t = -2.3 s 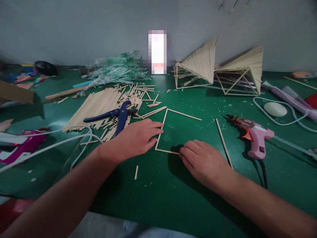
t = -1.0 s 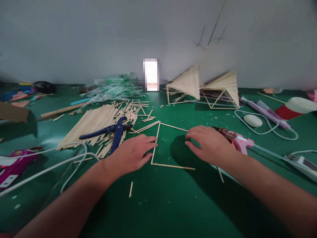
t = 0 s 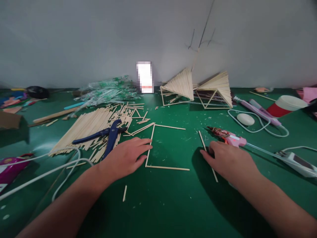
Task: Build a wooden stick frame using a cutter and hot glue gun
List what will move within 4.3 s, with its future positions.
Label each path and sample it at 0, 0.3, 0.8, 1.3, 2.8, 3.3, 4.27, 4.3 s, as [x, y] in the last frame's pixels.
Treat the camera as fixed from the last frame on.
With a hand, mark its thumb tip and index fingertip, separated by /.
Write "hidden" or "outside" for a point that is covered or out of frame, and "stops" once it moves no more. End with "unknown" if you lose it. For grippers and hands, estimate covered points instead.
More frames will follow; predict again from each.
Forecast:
pink hot glue gun: [231, 138] [231, 138] [231, 138] [237, 140] [216, 129] [215, 130] [210, 131] [210, 131]
long wooden stick: [208, 157] [203, 156] [198, 154] stops
left hand: [145, 155]/[154, 148] [145, 155]/[153, 147] [145, 155]/[153, 147] [149, 136]/[153, 131] [174, 126]/[172, 128] stops
right hand: [206, 150]/[215, 157] [202, 148]/[205, 155] [213, 144]/[221, 148] [236, 148]/[244, 155] [207, 133]/[208, 144] [206, 134]/[208, 148] stops

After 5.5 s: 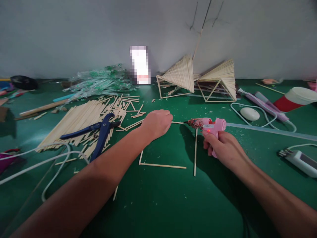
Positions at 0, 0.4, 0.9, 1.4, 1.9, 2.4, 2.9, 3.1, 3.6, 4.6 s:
pink hot glue gun: [211, 128] [210, 128] [211, 127] [211, 128] [210, 127] [211, 129] [219, 126] stops
right hand: [202, 131]/[205, 148] [202, 133]/[206, 148] [203, 132]/[206, 148] [202, 132]/[205, 147] [202, 132]/[205, 148] [201, 138]/[206, 148] [209, 132]/[219, 147] [214, 129]/[224, 145] [215, 133]/[222, 139] [191, 144]/[184, 136]

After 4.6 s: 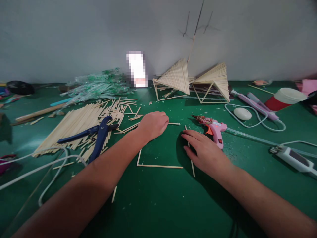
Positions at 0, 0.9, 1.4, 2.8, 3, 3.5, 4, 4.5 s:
long wooden stick: [190, 151] [189, 151] [185, 148] [185, 147] stops
right hand: [187, 145]/[180, 136] [188, 142]/[189, 144] [185, 139]/[186, 141] [184, 138]/[185, 140] [184, 138]/[186, 140] [184, 135]/[184, 136] stops

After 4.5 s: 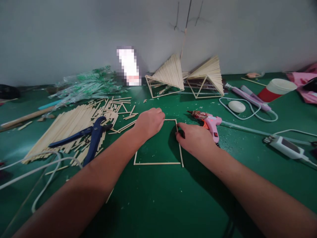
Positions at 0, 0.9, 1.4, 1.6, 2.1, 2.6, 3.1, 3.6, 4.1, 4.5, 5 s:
pink hot glue gun: [209, 121] [209, 121] [209, 121] [209, 121] [209, 121] [209, 121] [209, 121] [209, 121] [209, 121] [207, 124] [222, 126]
left hand: [163, 119]/[161, 120] [166, 123]/[162, 122] [181, 188]/[176, 191] [171, 170]/[170, 170] [170, 165]/[169, 167] [169, 167]/[169, 169] [169, 168]/[169, 170] [170, 167]/[170, 163] [128, 125]/[131, 124] [135, 127]/[136, 122] [172, 169]/[173, 166]
right hand: [180, 131]/[179, 131] [205, 127]/[215, 134] [210, 135]/[220, 146] [203, 140]/[209, 140] [188, 166]/[180, 153] [186, 165]/[179, 153] [186, 164]/[178, 153] [210, 136]/[221, 143] [213, 133]/[217, 138] [212, 131]/[212, 127] [224, 123]/[212, 127]

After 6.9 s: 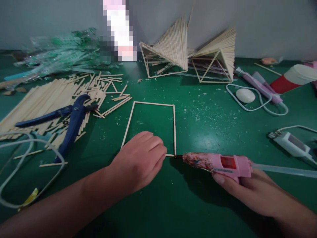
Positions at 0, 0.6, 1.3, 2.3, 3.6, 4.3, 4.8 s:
right hand: [214, 175]/[205, 175] [213, 174]/[206, 176] [213, 173]/[197, 163] [213, 179]/[192, 164] [214, 172]/[206, 171] [215, 172]/[209, 176] [216, 173]/[212, 180]

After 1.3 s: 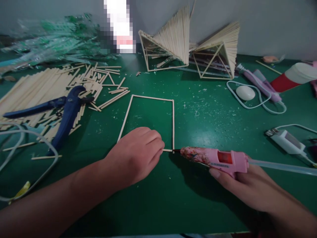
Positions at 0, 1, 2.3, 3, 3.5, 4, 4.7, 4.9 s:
pink hot glue gun: [218, 161] [218, 165] [221, 160] [222, 160] [222, 159] [229, 148] [218, 115] [212, 117]
left hand: [162, 149]/[160, 154] [161, 149]/[160, 154] [162, 152]/[161, 155] [163, 150]/[162, 154] [164, 153]/[164, 151] [135, 118]/[135, 115] [119, 124]/[124, 123] [118, 125]/[124, 122]
right hand: [210, 167]/[195, 158] [210, 173]/[189, 158] [211, 167]/[203, 166] [212, 167]/[206, 171] [213, 168]/[209, 175] [222, 154]/[215, 169] [217, 111]/[220, 132] [213, 117]/[219, 133]

